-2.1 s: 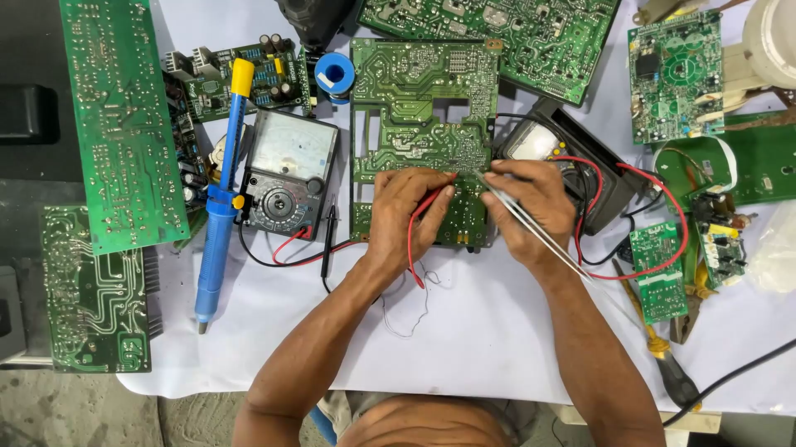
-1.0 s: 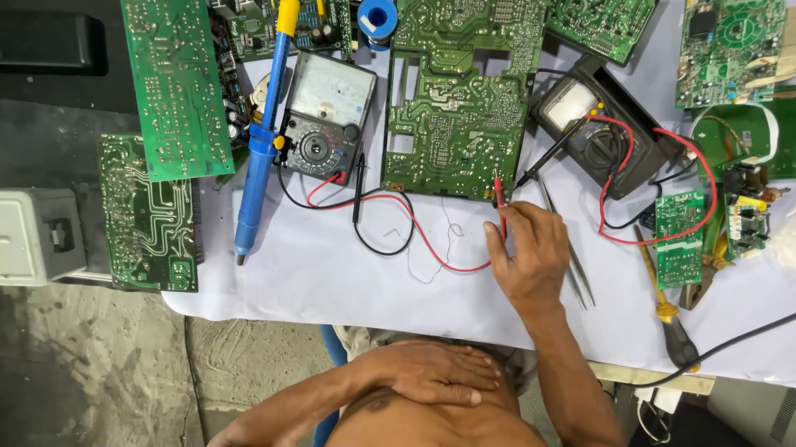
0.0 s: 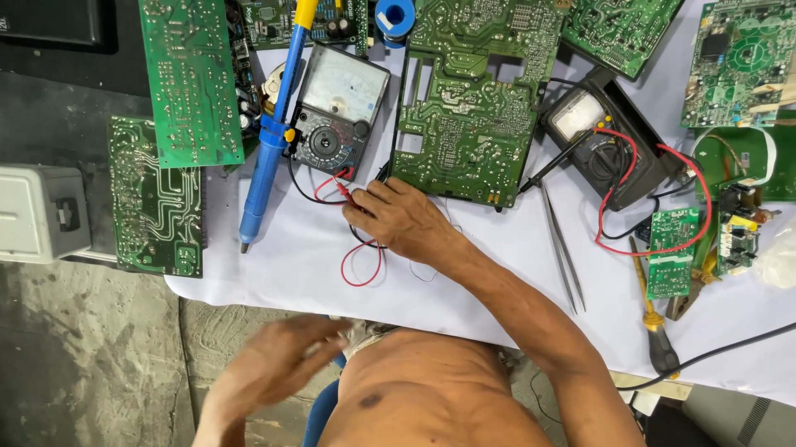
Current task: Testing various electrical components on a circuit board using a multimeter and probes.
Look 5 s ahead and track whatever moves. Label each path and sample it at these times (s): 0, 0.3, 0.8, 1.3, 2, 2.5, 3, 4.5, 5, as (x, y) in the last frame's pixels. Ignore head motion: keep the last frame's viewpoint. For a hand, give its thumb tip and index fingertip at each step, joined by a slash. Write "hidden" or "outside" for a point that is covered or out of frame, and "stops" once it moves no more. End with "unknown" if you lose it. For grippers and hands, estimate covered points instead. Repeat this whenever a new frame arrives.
red multimeter probe: (348, 196) (408, 243) (542, 179) (547, 157) (534, 155) (535, 152) (534, 148) (533, 150) (539, 154)
black multimeter probe: (382, 176) (396, 227) (435, 183) (468, 144) (470, 144) (473, 143) (474, 139) (473, 143) (476, 148)
left hand: (344, 345)/(352, 325) (335, 252)/(332, 204) (455, 178)/(455, 160) (491, 138)/(491, 125) (495, 135)/(494, 122) (499, 133)/(498, 118) (497, 130)/(495, 116) (498, 131)/(500, 113) (502, 139)/(505, 124)
right hand: (356, 201)/(353, 207) (398, 265)/(390, 262) (505, 193)/(519, 186) (536, 143)/(544, 135) (523, 139)/(526, 133) (524, 134)/(528, 127) (521, 133)/(527, 122) (519, 135)/(522, 125) (524, 136)/(530, 128)

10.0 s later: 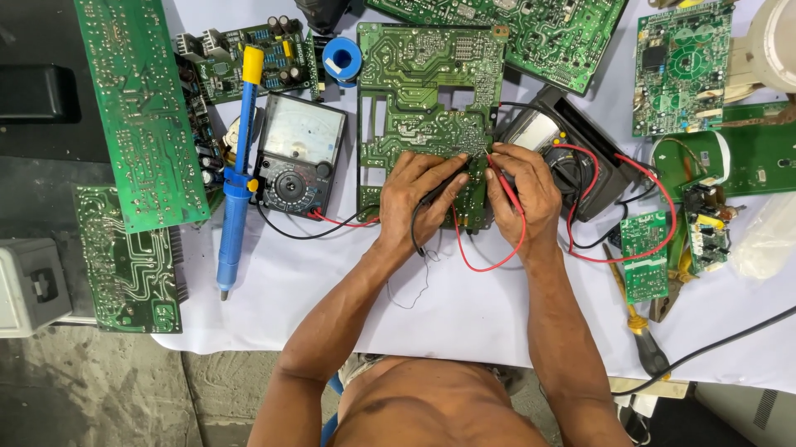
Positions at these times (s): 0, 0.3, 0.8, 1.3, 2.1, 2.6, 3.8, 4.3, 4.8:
red multimeter probe: (504, 183) (503, 182) (499, 180) (501, 180) (497, 175) (492, 173) (488, 171) (485, 175) (485, 178)
left hand: (463, 175)/(465, 157) (462, 174)/(464, 155) (461, 170)/(463, 153) (464, 166)/(463, 149) (462, 163)/(462, 146) (457, 163)/(456, 146) (455, 160)/(453, 140) (452, 163)/(451, 146) (450, 165)/(450, 147)
right hand: (487, 167)/(490, 157) (487, 166)/(490, 157) (484, 165)/(488, 156) (485, 164)/(488, 156) (483, 159)/(487, 148) (477, 159)/(481, 144) (472, 157)/(477, 143) (469, 162)/(474, 148) (470, 162)/(473, 150)

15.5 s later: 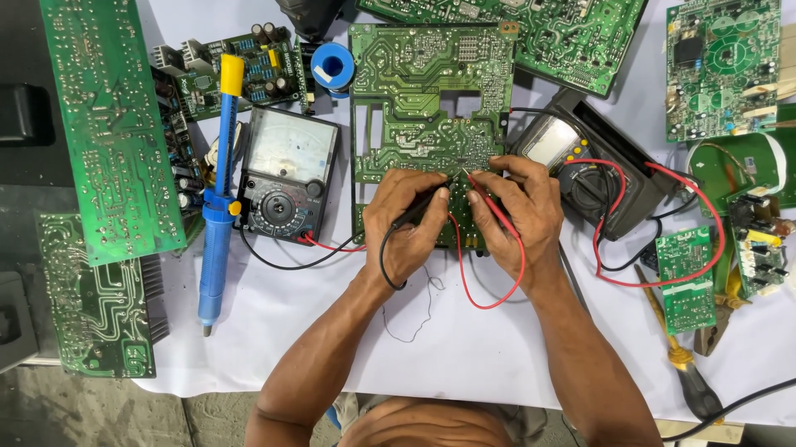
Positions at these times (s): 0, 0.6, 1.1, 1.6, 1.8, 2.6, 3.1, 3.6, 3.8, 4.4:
red multimeter probe: (490, 205) (501, 202) (501, 203) (502, 201) (508, 207) (509, 198) (513, 202) stops
black multimeter probe: (420, 202) (426, 202) (434, 204) (442, 201) (446, 204) (444, 203) (447, 207) (450, 205) stops
left hand: (445, 188)/(444, 177) (451, 188)/(451, 173) (461, 191)/(461, 174) (472, 188)/(472, 170) (474, 188)/(473, 175) (475, 183)/(478, 168) (481, 188)/(484, 172) stops
right hand: (472, 190)/(472, 177) (483, 187)/(485, 175) (483, 187)/(485, 177) (486, 188)/(491, 169) (490, 192)/(494, 174) (497, 183)/(502, 171) (501, 184)/(504, 174) stops

